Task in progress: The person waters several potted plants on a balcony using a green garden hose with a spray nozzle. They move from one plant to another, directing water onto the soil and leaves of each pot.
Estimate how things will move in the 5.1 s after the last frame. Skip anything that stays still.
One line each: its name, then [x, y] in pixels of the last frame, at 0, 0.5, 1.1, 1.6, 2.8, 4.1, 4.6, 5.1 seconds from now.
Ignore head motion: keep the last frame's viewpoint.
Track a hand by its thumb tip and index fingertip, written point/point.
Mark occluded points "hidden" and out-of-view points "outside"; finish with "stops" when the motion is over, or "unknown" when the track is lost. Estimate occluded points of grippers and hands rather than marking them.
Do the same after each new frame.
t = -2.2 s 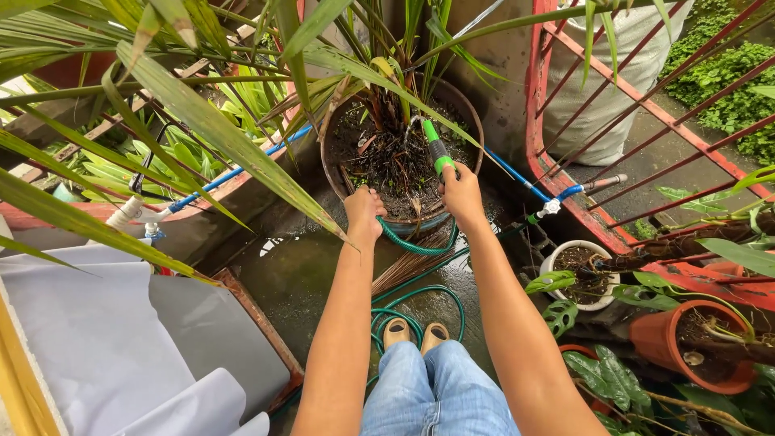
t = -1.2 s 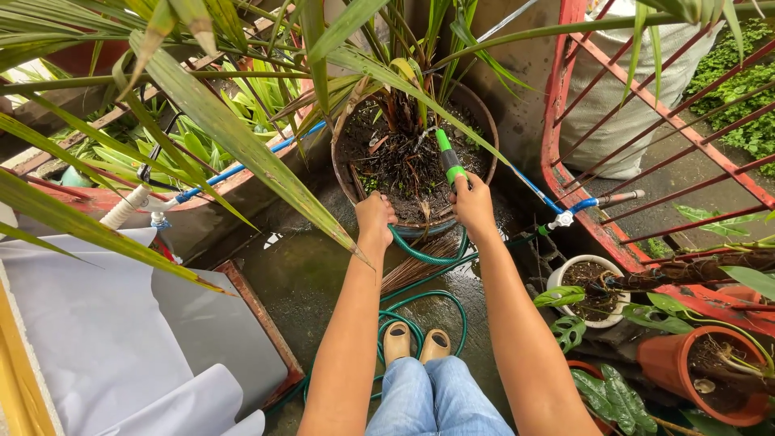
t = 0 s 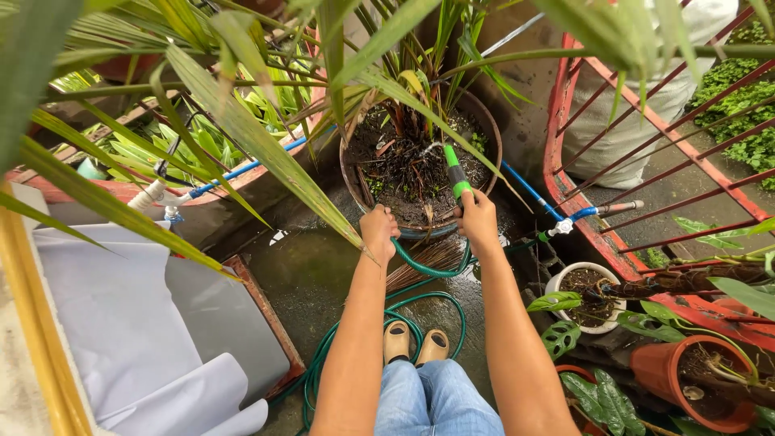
green garden hose with spray nozzle: [458, 176] [468, 202] [471, 192] [475, 190] [472, 190] stops
left hand: [380, 206]/[388, 212] [375, 241]/[390, 245] [378, 236]/[392, 240] [383, 235]/[396, 238] stops
right hand: [465, 192]/[461, 192] [479, 227]/[475, 221] [482, 214]/[476, 207] stops

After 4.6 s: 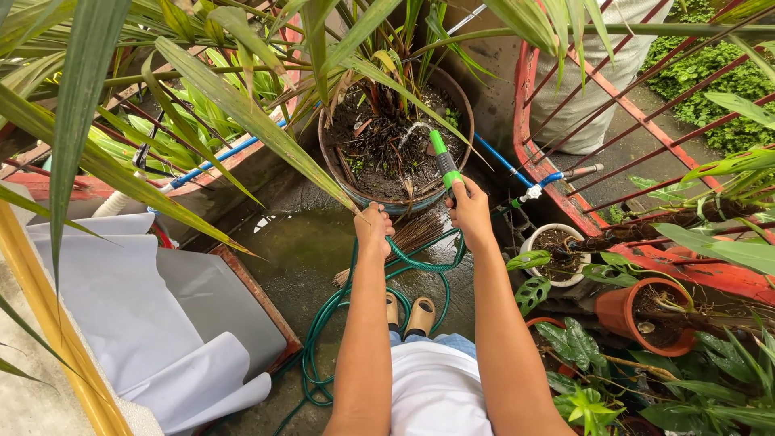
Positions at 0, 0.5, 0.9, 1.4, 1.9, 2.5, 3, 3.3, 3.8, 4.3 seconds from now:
green garden hose with spray nozzle: [446, 162] [443, 163] [443, 162] [443, 160] [443, 160] [444, 160] [443, 160] [445, 160] [456, 165] [467, 168]
left hand: [371, 205]/[384, 208] [370, 205]/[383, 208] [369, 205]/[382, 207] [370, 204]/[383, 206] [371, 203]/[383, 207] [371, 204]/[383, 207] [371, 201]/[382, 205] [372, 199]/[383, 204] [384, 202]/[396, 207] [394, 202]/[405, 208]
right hand: [457, 181]/[453, 177] [455, 181]/[451, 177] [455, 180]/[451, 176] [454, 177]/[451, 173] [454, 176]/[450, 173] [455, 178]/[452, 174] [455, 176]/[451, 173] [457, 175]/[454, 173] [469, 182]/[463, 180] [478, 187]/[472, 184]

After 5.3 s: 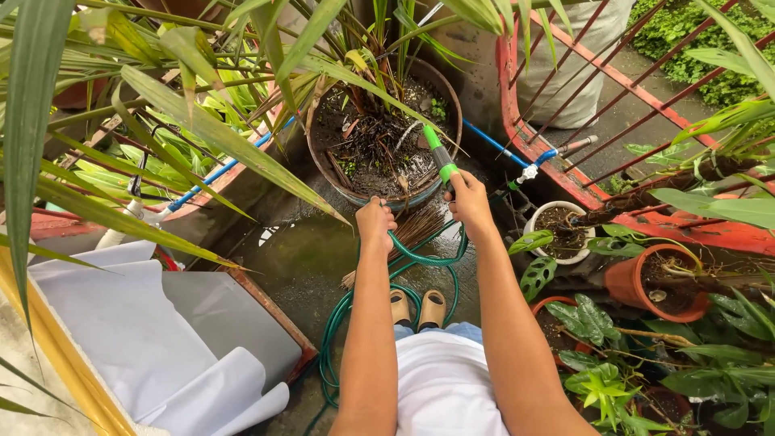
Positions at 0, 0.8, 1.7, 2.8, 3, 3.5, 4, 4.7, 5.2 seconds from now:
green garden hose with spray nozzle: [442, 157] [436, 159] [441, 159] [464, 180] [475, 181] [483, 190] [532, 208] [633, 267] [671, 309]
left hand: [374, 199]/[388, 202] [372, 200]/[383, 204] [374, 201]/[385, 205] [406, 202]/[417, 209] [400, 202]/[411, 209] [407, 205]/[418, 213] [448, 215]/[458, 224] [526, 247]/[535, 260] [569, 278]/[577, 291]
right hand: [454, 174]/[450, 171] [449, 176]/[445, 173] [453, 177]/[448, 175] [476, 196]/[469, 196] [483, 202]/[474, 202] [488, 211]/[479, 209] [539, 230]/[529, 228] [640, 293]/[619, 287] [676, 332]/[650, 325]

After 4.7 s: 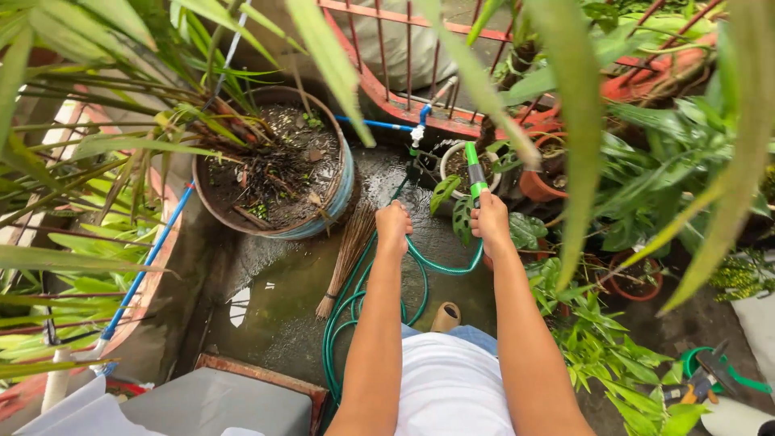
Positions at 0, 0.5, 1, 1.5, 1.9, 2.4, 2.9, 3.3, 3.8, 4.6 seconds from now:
green garden hose with spray nozzle: [476, 173] [526, 191] [531, 193] [527, 195] [515, 197] [533, 201] [510, 286] [514, 291] [555, 229] [512, 295]
left hand: [395, 203]/[404, 210] [442, 210]/[453, 217] [449, 209]/[459, 214] [443, 201]/[456, 206] [437, 198]/[446, 207] [458, 202]/[461, 211] [472, 214]/[482, 221] [475, 216]/[484, 224] [478, 219]/[488, 226] [469, 221]/[479, 229]
right hand: [486, 192]/[479, 195] [535, 207]/[522, 212] [541, 209]/[527, 215] [535, 206]/[521, 217] [524, 208]/[513, 222] [547, 209]/[533, 222] [555, 222]/[541, 234] [560, 222]/[545, 235] [568, 225]/[556, 235] [554, 224]/[538, 234]

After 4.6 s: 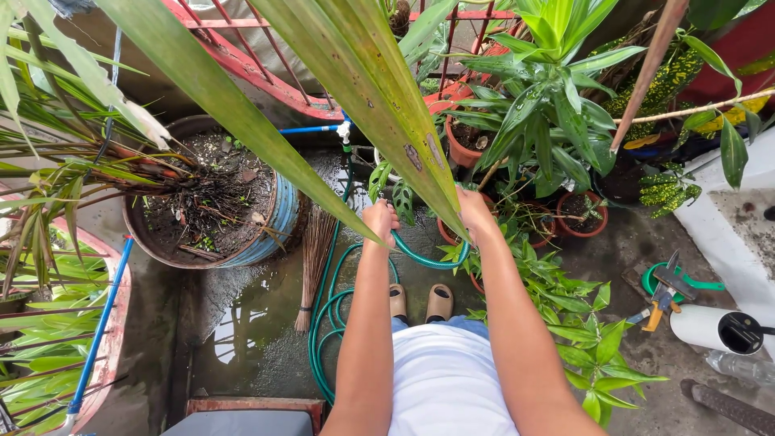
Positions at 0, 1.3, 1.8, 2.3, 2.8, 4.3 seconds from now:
green garden hose with spray nozzle: [436, 263] [458, 194] [476, 208] [504, 227] [546, 235] [710, 231]
left hand: [382, 202]/[391, 208] [398, 218]/[409, 223] [413, 224]/[424, 227] [443, 232]/[450, 235] [475, 238]/[485, 245] [596, 232]/[613, 244]
right hand: [454, 186]/[447, 199] [470, 203]/[467, 212] [487, 217]/[484, 227] [515, 239]/[506, 250] [559, 251]/[549, 259] [728, 240]/[704, 251]

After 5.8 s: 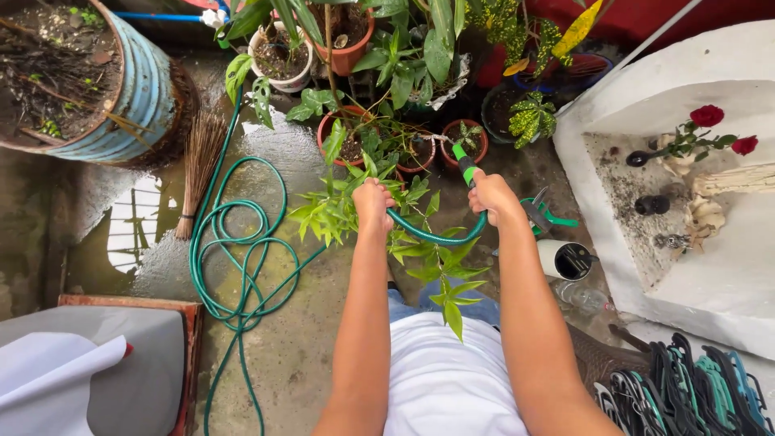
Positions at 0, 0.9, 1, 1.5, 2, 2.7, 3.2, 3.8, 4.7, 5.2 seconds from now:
green garden hose with spray nozzle: [466, 166] [505, 170] [504, 172] [492, 176] [483, 176] [478, 176] [480, 179] [482, 181] stops
left hand: [371, 183]/[377, 183] [419, 207]/[426, 203] [418, 208]/[425, 204] [403, 209]/[412, 205] [407, 203]/[416, 203] [402, 200]/[412, 201] [403, 202]/[412, 201] [404, 205]/[413, 203] [401, 205]/[409, 205] [399, 209]/[407, 208]
right hand: [480, 172]/[473, 190] [520, 175]/[509, 189] [519, 177]/[507, 190] [508, 186]/[497, 197] [501, 189]/[491, 198] [495, 190]/[489, 197] [498, 192]/[489, 199] stops

